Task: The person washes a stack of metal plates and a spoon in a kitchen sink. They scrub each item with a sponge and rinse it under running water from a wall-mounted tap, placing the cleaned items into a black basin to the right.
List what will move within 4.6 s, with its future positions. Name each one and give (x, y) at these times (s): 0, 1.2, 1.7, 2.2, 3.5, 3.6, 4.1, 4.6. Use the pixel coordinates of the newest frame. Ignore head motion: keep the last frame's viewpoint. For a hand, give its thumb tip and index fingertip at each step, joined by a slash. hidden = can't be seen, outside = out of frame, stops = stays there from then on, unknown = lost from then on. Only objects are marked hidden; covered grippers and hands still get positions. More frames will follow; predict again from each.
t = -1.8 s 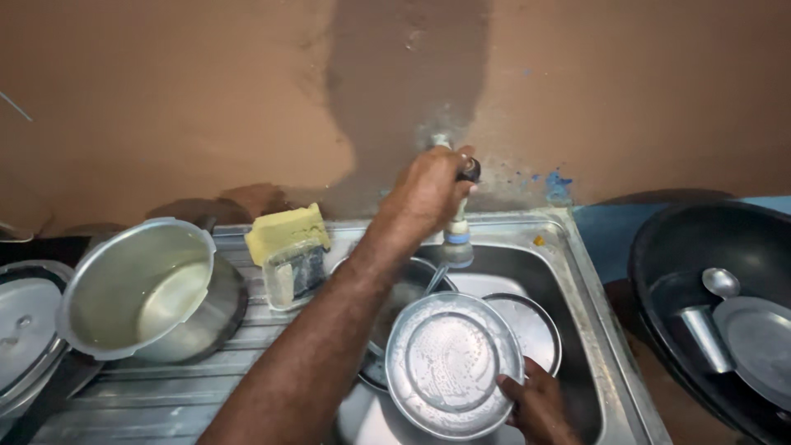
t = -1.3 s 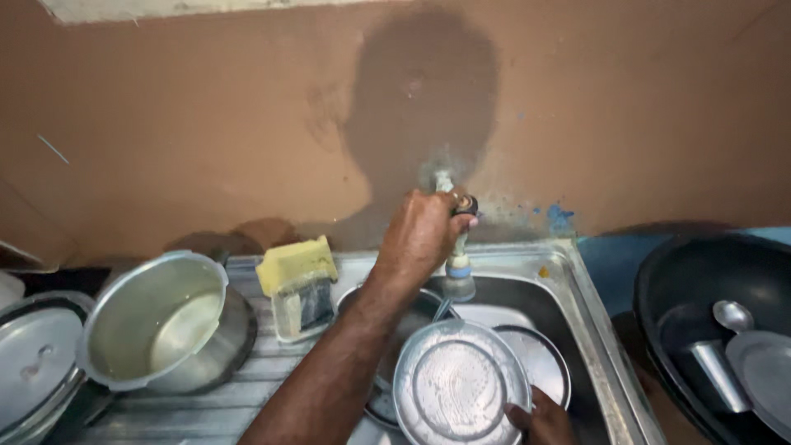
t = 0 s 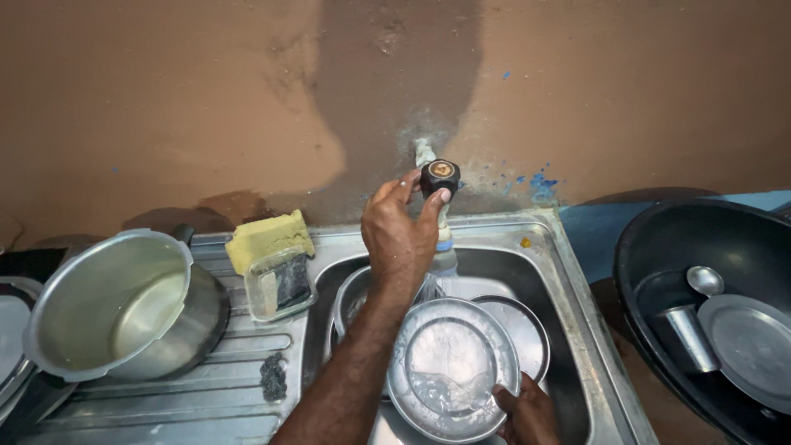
round steel plate: (452, 368) (455, 370) (481, 355) (417, 350) (435, 334) (435, 329) (486, 319) (432, 351)
left hand: (444, 198)/(419, 173) (413, 250)/(408, 272) (426, 321)/(427, 328) (369, 327)/(362, 333) (380, 323)/(379, 333) (380, 319)/(379, 326) (428, 311)/(432, 300) (368, 325)/(367, 316)
right hand: (496, 385)/(497, 368) (500, 387)/(502, 372) (523, 379)/(519, 361) (471, 283)/(438, 287) (484, 345)/(499, 313) (484, 346)/(487, 329) (527, 354)/(528, 340) (483, 376)/(477, 367)

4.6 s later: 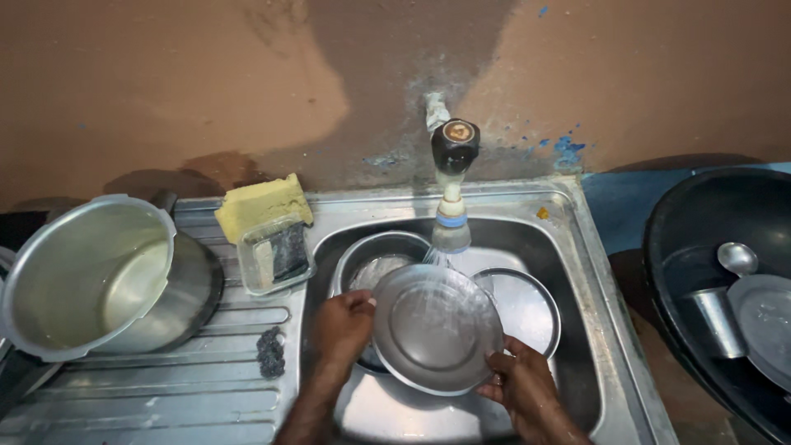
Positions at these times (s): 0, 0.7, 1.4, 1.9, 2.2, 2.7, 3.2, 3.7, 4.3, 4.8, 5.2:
round steel plate: (438, 329) (434, 328) (465, 312) (486, 301) (485, 278) (445, 268) (469, 320) (426, 325) (483, 302) (489, 331) (468, 334)
left hand: (370, 301)/(369, 292) (478, 257)/(469, 253) (432, 268)/(452, 282) (430, 282)/(449, 280) (427, 267)/(444, 261) (385, 264)/(398, 258) (414, 292)/(430, 294) (362, 286)/(380, 287) (431, 260)/(442, 265) (464, 314)/(461, 329) (451, 211)/(467, 209)
right hand: (491, 355)/(484, 344) (477, 360)/(478, 345) (515, 379)/(505, 345) (517, 402)/(515, 381) (538, 406)/(534, 389) (538, 403)/(535, 388) (538, 397)/(537, 380) (542, 400)/(542, 386) (568, 320)/(556, 334) (534, 331)/(520, 330) (514, 347)/(504, 336)

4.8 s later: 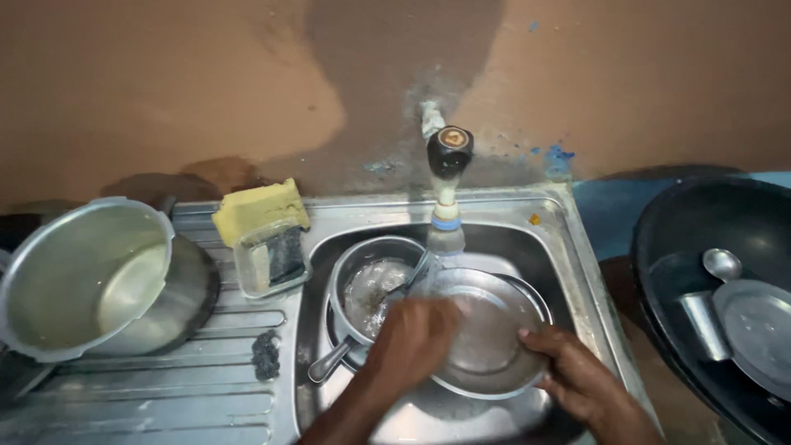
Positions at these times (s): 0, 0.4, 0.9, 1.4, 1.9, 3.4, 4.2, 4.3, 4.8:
round steel plate: (482, 334) (462, 337) (456, 327) (479, 333) (516, 319) (332, 368) (326, 380) (327, 379) (384, 371)
dark scouring pad: (284, 255) (284, 255) (284, 255) (284, 255) (284, 255) (284, 255) (280, 248) (285, 239) (363, 337)
left hand: (457, 315)/(455, 331) (446, 216)/(461, 214) (432, 147)/(413, 133) (465, 148)/(445, 133) (440, 318)/(453, 314) (278, 406)/(278, 382) (247, 394)/(282, 386) (247, 392)/(285, 387) (317, 344)/(352, 358)
right hand: (526, 334)/(513, 334) (506, 350)/(497, 339) (501, 342)/(493, 334) (527, 354)/(518, 339) (571, 336)/(563, 321) (290, 262)/(318, 243) (274, 243)/(295, 227) (279, 236)/(288, 230) (380, 361)/(353, 326)

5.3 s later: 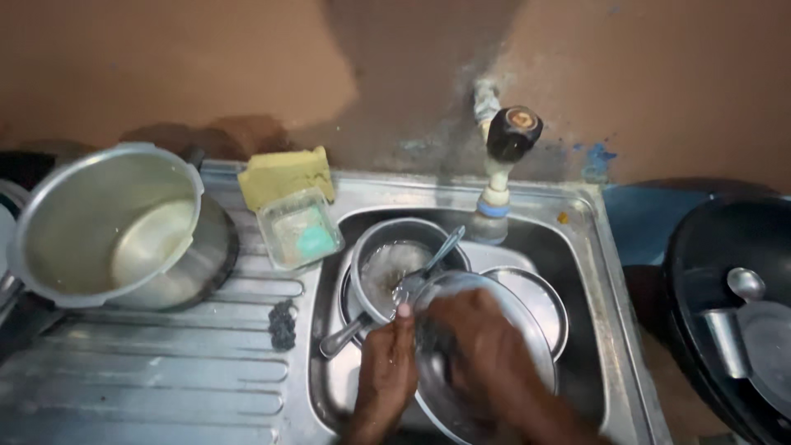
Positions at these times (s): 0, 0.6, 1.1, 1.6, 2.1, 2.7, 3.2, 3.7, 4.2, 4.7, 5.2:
round steel plate: (476, 358) (473, 347) (478, 358) (461, 340) (465, 346) (442, 337) (476, 342) (475, 355) (457, 352) (447, 355) (458, 349)
dark scouring pad: (433, 331) (488, 312) (445, 351) (455, 371) (431, 375) (457, 408) (420, 391) (430, 345) (423, 316) (440, 282) (404, 324)
left hand: (400, 310)/(404, 355) (403, 306)/(415, 334) (413, 294)/(412, 318) (403, 295)/(412, 311) (408, 292)/(406, 305) (399, 281)/(393, 305) (388, 289)/(394, 315) (402, 311)/(408, 335) (394, 327)/(394, 345) (387, 327)/(388, 346) (364, 323)/(388, 320)
right hand: (457, 347)/(426, 309) (495, 331)/(474, 279) (466, 370)/(431, 341) (461, 370)/(435, 340) (460, 392)/(433, 362) (465, 409)/(429, 379) (448, 408)/(415, 380) (450, 356)/(430, 315) (442, 322)/(425, 286) (446, 298)/(433, 265) (426, 341)/(390, 299)

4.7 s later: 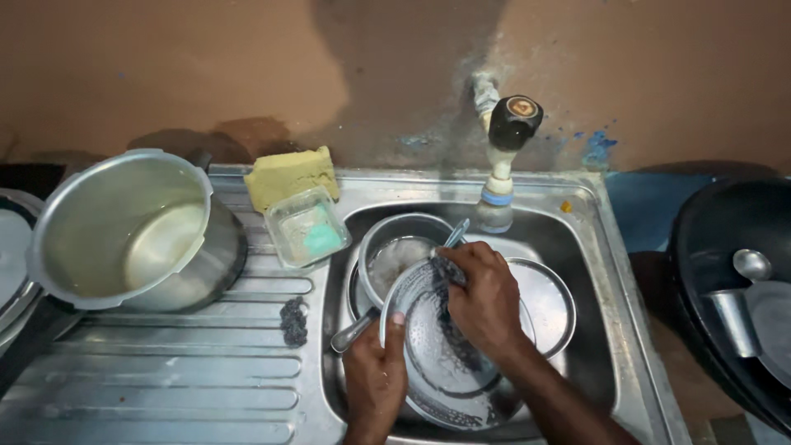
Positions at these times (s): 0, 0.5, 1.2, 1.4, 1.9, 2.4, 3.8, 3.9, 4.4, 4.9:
round steel plate: (457, 344) (467, 337) (426, 324) (447, 342) (443, 345) (433, 340) (445, 375) (441, 371) (420, 338) (446, 331)
dark scouring pad: (447, 272) (414, 314) (457, 318) (468, 319) (435, 409) (432, 406) (481, 325) (485, 333) (481, 371) (413, 369)
left hand: (397, 318)/(399, 338) (375, 316)/(397, 313) (362, 297)/(378, 314) (382, 304)/(393, 327) (371, 313)/(385, 334) (364, 308)/(376, 324) (386, 336)/(387, 347) (380, 333)/(383, 344) (362, 311)/(366, 323) (374, 302)/(383, 314)
right hand: (454, 288)/(440, 256) (436, 329)/(400, 289) (501, 386)/(462, 356) (487, 336)/(458, 298) (455, 415)/(412, 386) (450, 413)/(413, 383) (497, 347)/(479, 300) (501, 351)/(489, 304) (487, 382)/(480, 346) (437, 386)/(406, 346)

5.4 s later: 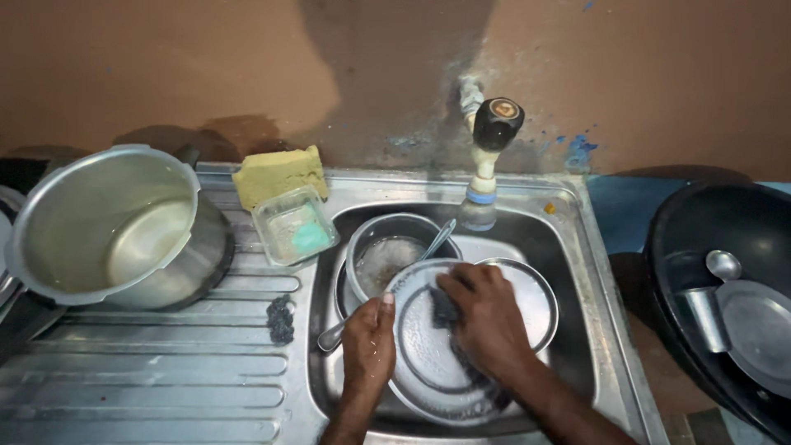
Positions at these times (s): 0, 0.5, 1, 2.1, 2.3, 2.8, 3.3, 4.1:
round steel plate: (452, 341) (459, 338) (422, 295) (286, 368) (321, 353) (476, 338) (472, 342) (510, 329)
dark scouring pad: (445, 305) (400, 327) hidden (312, 221) (300, 227) stops
black tap knob: (498, 124) (498, 124) (498, 124) (498, 124) (498, 124) (498, 124) (498, 116) (479, 125)
left hand: (386, 296)/(396, 312) (368, 291)/(393, 318) (362, 290)/(365, 297) (206, 359)/(213, 363) (243, 335)/(246, 341) (487, 174)/(473, 118) (526, 136)/(520, 111) (439, 303)/(445, 300)
right hand: (466, 318)/(438, 281) (418, 330)/(384, 293) (415, 412)/(393, 373) (327, 217)/(328, 209) (376, 262)/(379, 260) (524, 347)/(517, 334) (525, 349)/(516, 337) (561, 348)/(552, 334)

